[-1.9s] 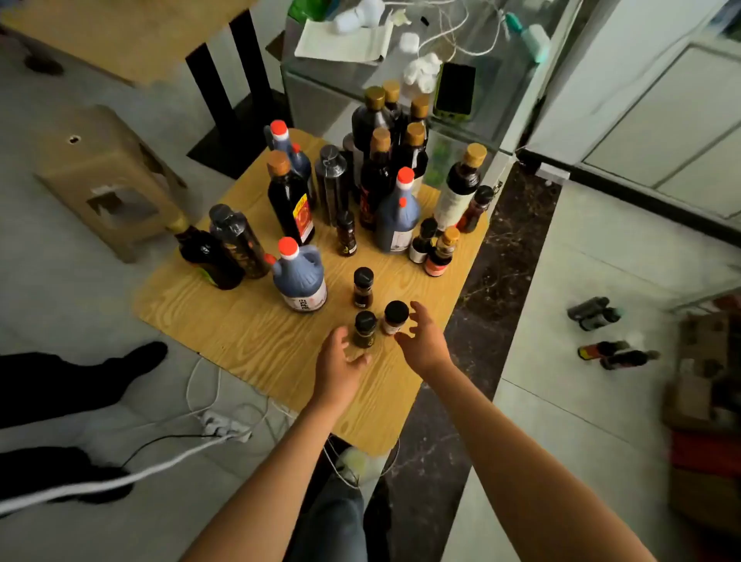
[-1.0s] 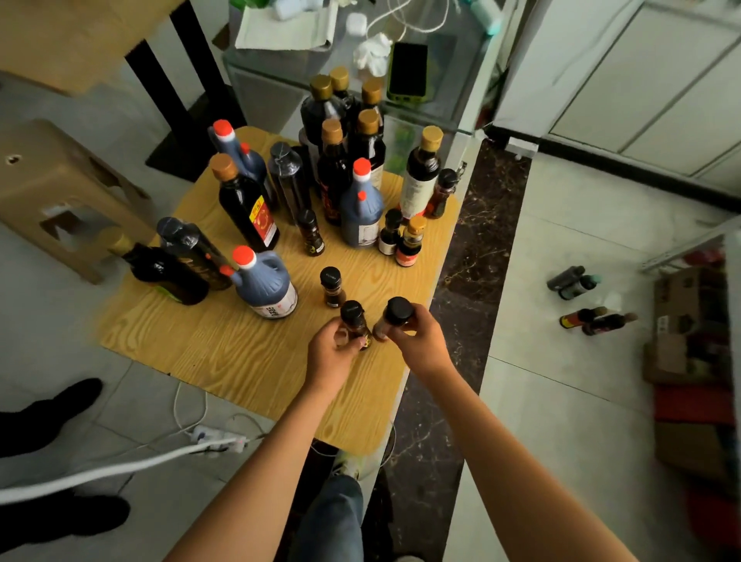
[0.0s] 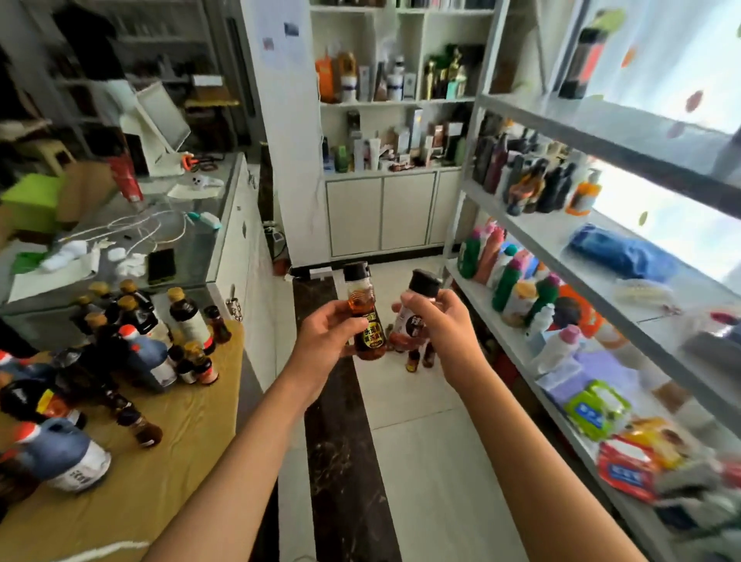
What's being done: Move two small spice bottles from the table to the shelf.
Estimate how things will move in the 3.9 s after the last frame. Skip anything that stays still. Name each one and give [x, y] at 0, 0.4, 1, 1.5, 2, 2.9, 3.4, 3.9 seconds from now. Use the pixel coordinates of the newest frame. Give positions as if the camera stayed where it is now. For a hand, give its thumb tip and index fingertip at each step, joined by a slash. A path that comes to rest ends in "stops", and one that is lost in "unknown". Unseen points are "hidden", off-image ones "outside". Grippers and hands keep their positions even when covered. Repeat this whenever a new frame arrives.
black-capped amber oil bottle: [364, 311] [491, 299] [574, 225] [573, 141] [627, 120] [739, 91] [736, 118] outside
black-lidded chili powder jar: [413, 311] [557, 312] [643, 234] [614, 136] [664, 121] outside outside outside
left hand: [364, 321]/[364, 307] [488, 308]/[489, 290] [571, 235]/[569, 221] [567, 147]/[570, 143] [622, 131]/[627, 119] [729, 102]/[739, 93] [724, 128]/[737, 118] [732, 124]/outside
right hand: [401, 298]/[413, 295] [552, 282]/[550, 278] [652, 221]/[649, 206] [610, 128]/[622, 110] [666, 112]/[672, 100] outside outside outside

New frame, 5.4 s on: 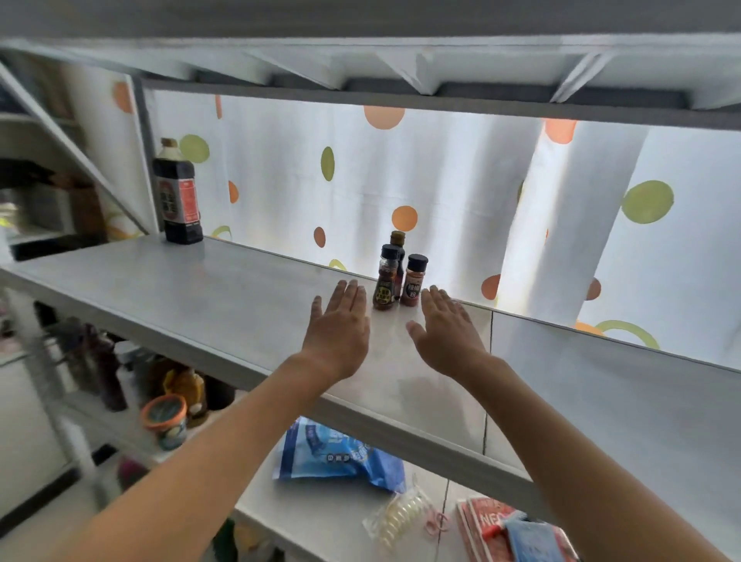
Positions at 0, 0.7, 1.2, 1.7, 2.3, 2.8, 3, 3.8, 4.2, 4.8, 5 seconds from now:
left hand: [364, 313]/[359, 281] outside unknown
right hand: [410, 318]/[426, 285] outside/[20, 433] unknown

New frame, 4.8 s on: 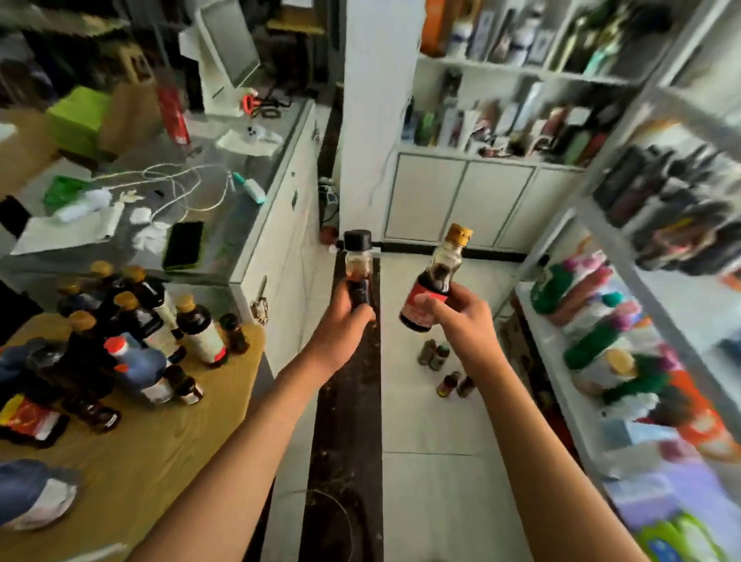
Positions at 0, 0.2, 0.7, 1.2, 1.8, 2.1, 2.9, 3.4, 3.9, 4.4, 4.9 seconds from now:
black-capped amber oil bottle: [359, 272] [480, 264] outside outside outside outside outside outside outside outside hidden
gold-capped red-label small bottle: [434, 282] [557, 281] outside outside outside outside outside outside outside outside hidden
left hand: [376, 310]/[373, 290] [491, 300]/[485, 270] outside outside outside outside outside outside outside outside [659, 231]/[636, 197]
right hand: [420, 302]/[420, 291] [527, 298]/[534, 284] outside outside outside outside outside outside outside outside [701, 249]/[699, 215]

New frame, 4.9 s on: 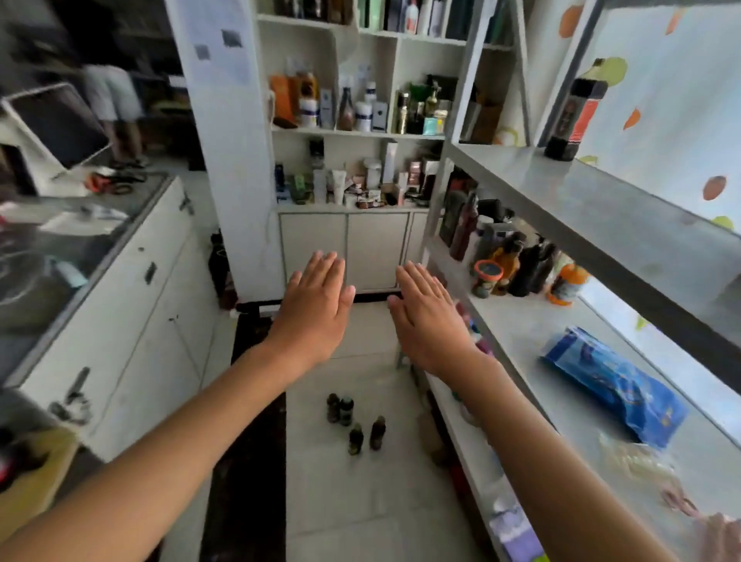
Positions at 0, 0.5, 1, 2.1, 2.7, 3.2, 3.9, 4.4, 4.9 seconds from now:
small white-label soy sauce bottle: hidden outside outside outside outside outside [42, 383] [348, 349] [724, 325]
black-capped amber oil bottle: hidden outside outside outside outside outside [124, 383] [426, 369] outside
left hand: [351, 282]/[340, 251] outside outside outside outside outside [88, 372]/[90, 366] [382, 335]/[388, 328] outside/[740, 304]
right hand: [391, 293]/[399, 261] outside outside [9, 464]/[10, 447] outside/[9, 464] outside/[28, 432] [135, 374]/[170, 368] [419, 351]/[430, 343] outside

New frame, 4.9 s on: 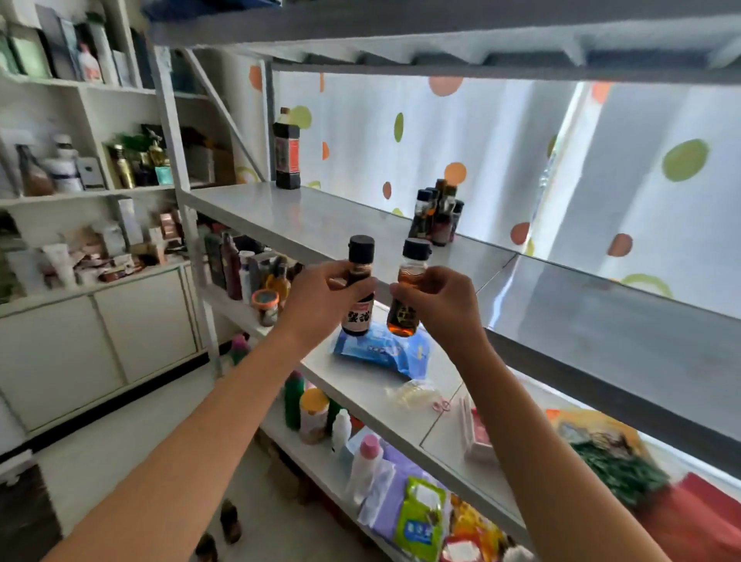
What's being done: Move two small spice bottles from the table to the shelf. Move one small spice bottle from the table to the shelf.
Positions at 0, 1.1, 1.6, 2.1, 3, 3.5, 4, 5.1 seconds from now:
small white-label soy sauce bottle: [359, 286] [407, 220] stops
black-capped amber oil bottle: [409, 287] [432, 222] stops
left hand: [373, 280]/[370, 268] [415, 219]/[408, 213] [409, 242]/[401, 227] [413, 241]/[402, 229] [346, 261]/[340, 237] [90, 380]/[50, 345] outside unknown
right hand: [389, 288]/[404, 285] [420, 221]/[434, 224] [426, 248]/[435, 241] [427, 243]/[435, 237] [370, 265]/[378, 234] [129, 382]/[130, 327] outside unknown

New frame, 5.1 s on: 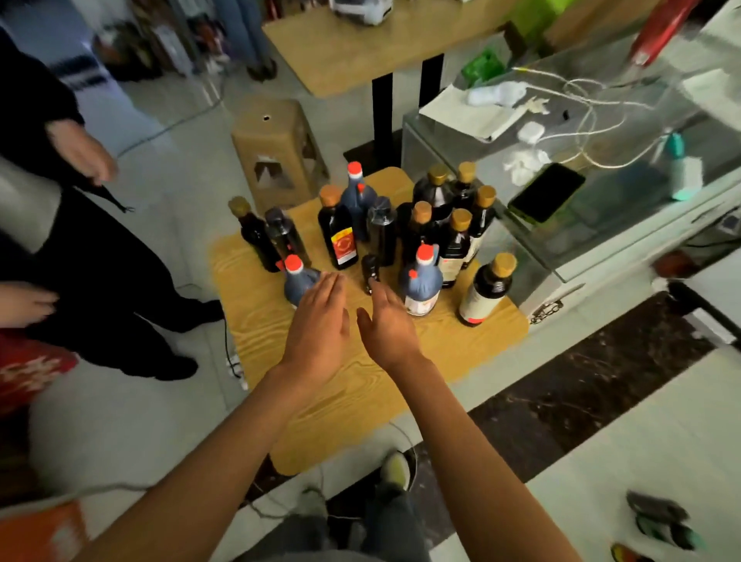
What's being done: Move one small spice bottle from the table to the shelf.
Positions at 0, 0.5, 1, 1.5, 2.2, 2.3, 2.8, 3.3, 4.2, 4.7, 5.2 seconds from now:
black-capped amber oil bottle: [370, 272] [370, 275] [370, 278] [377, 297] [394, 332] [406, 342] outside hidden hidden hidden hidden
left hand: [342, 306]/[340, 269] [341, 295]/[340, 264] [338, 298]/[341, 271] [327, 311]/[331, 295] [328, 322]/[331, 316] [346, 329]/[349, 326] outside unknown
right hand: [361, 312]/[372, 284] [362, 277]/[369, 247] [366, 277]/[371, 263] [370, 294]/[377, 275] [392, 326]/[409, 317] [414, 337]/[426, 327] outside unknown

